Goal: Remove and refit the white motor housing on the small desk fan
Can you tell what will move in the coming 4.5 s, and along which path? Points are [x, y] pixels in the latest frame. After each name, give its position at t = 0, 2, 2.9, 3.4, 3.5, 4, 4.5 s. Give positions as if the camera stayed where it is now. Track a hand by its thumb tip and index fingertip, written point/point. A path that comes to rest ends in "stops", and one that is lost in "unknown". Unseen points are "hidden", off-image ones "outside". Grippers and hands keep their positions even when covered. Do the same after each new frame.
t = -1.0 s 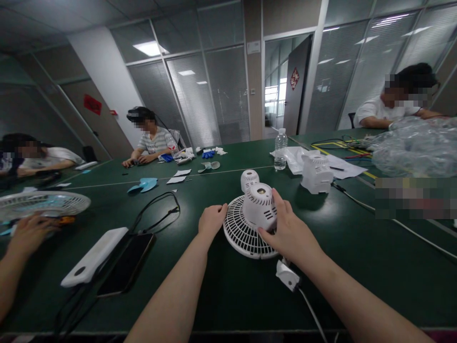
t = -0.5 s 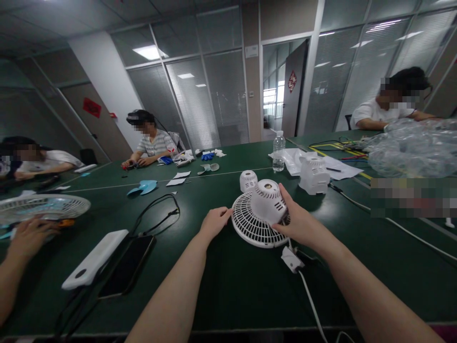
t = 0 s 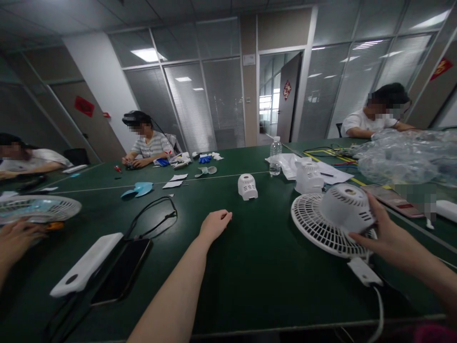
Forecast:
white vented motor housing: [247, 187] [247, 187] [243, 183] [244, 188] [244, 188] [251, 178] [268, 195]
left hand: [231, 213]/[231, 220] [230, 214]/[231, 217] [225, 205]/[226, 207] stops

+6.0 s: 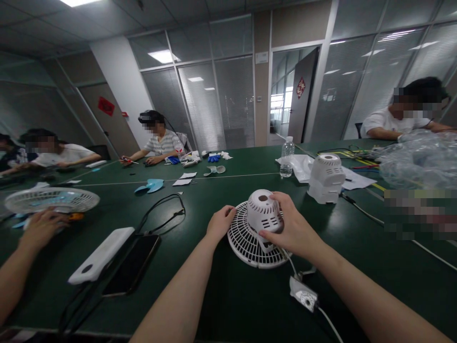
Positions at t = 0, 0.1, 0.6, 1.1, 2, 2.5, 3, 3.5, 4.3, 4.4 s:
small white desk fan with grille and motor: [258, 236] [258, 236] [259, 236] [258, 236] [255, 230] [252, 225] [252, 225] [253, 224] [366, 246] [375, 248]
white vented motor housing: [264, 212] [264, 212] [265, 219] [267, 220] [262, 213] [259, 206] [259, 205] [261, 205] [391, 223] [401, 224]
left hand: [235, 208]/[237, 210] [235, 208]/[237, 210] [235, 207]/[237, 210] [235, 207]/[237, 209] [233, 205]/[233, 205] [236, 207]/[232, 202] [233, 206]/[231, 203] [223, 204]/[225, 207] [228, 211]/[228, 212] [227, 211]/[228, 212]
right hand: [263, 232]/[268, 195] [264, 236]/[267, 197] [274, 242]/[266, 201] [283, 248]/[272, 195] [272, 235]/[270, 193] [260, 227]/[273, 191] [260, 226]/[272, 193] [265, 223]/[273, 193] [390, 242]/[424, 216] [399, 239]/[434, 215]

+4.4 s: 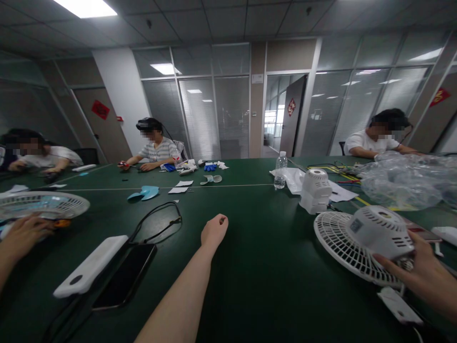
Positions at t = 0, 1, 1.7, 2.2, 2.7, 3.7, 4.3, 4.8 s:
small white desk fan with grille and motor: [358, 250] [363, 248] [363, 248] [363, 248] [326, 247] [255, 245] [249, 241] [247, 242]
white vented motor housing: [317, 184] [312, 184] [241, 193] [242, 185] stops
white vented motor housing: [378, 232] [314, 172] [240, 179] [242, 174] stops
white vented motor housing: [316, 195] [309, 195] [242, 206] [243, 196] stops
white vented motor housing: [313, 207] [307, 206] [242, 220] [242, 207] stops
left hand: [227, 219]/[227, 220] [227, 219]/[228, 221] [238, 224]/[237, 228] [242, 231]/[242, 219] [241, 231]/[241, 219] unknown
right hand: [378, 245]/[403, 223] [306, 183]/[328, 174] [244, 198]/[261, 186] unknown

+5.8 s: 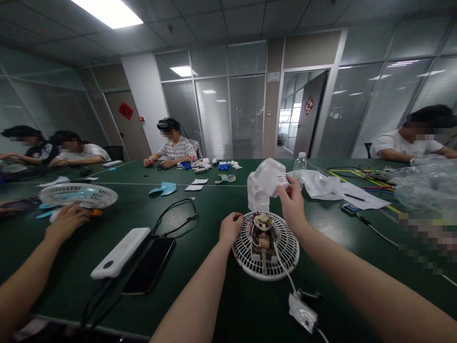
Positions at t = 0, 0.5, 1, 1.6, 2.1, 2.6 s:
white vented motor housing: [271, 177] [273, 227] [269, 225] [269, 227] [270, 228] [273, 229]
right hand: [278, 185]/[285, 177] [286, 244]/[290, 219] [273, 244]/[282, 212] [271, 247]/[278, 210] [267, 250]/[280, 213] [273, 250]/[282, 214]

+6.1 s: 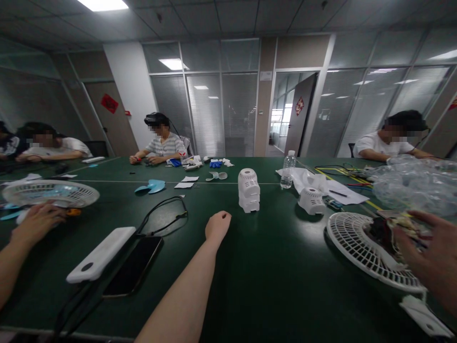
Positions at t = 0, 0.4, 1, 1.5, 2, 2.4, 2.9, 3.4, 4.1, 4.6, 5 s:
small white desk fan with grille and motor: [377, 250] [311, 242] [256, 237] [256, 237] [256, 237] [256, 237] [255, 242] stops
white vented motor housing: [248, 182] [248, 182] [248, 182] [247, 180] [250, 177] [271, 182] [266, 210] [263, 219] stops

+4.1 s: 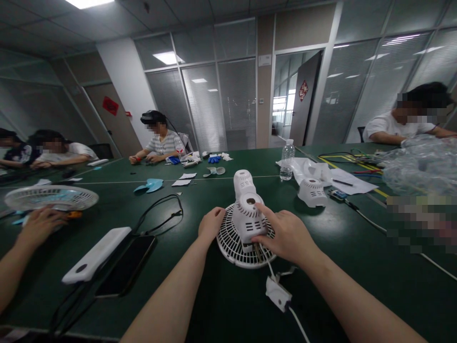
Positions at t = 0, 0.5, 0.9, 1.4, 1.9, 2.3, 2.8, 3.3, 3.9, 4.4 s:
small white desk fan with grille and motor: [246, 239] [247, 240] [247, 239] [245, 239] [246, 238] [244, 241] [333, 245] [370, 241] stops
white vented motor housing: [249, 217] [249, 219] [250, 218] [249, 218] [253, 217] [252, 219] [350, 226] [385, 187] [313, 179] [314, 181]
left hand: [224, 209]/[226, 212] [224, 209]/[226, 212] [224, 209]/[226, 212] [219, 207]/[221, 217] [216, 208]/[218, 221] [218, 211]/[219, 222] stops
right hand: [256, 237]/[256, 204] [254, 237]/[254, 206] [260, 225]/[261, 197] [250, 240]/[256, 200] [259, 239]/[262, 195] [260, 243]/[267, 203] [353, 251]/[380, 214] [377, 214]/[423, 185] [309, 194]/[320, 179] [413, 234]/[406, 224]

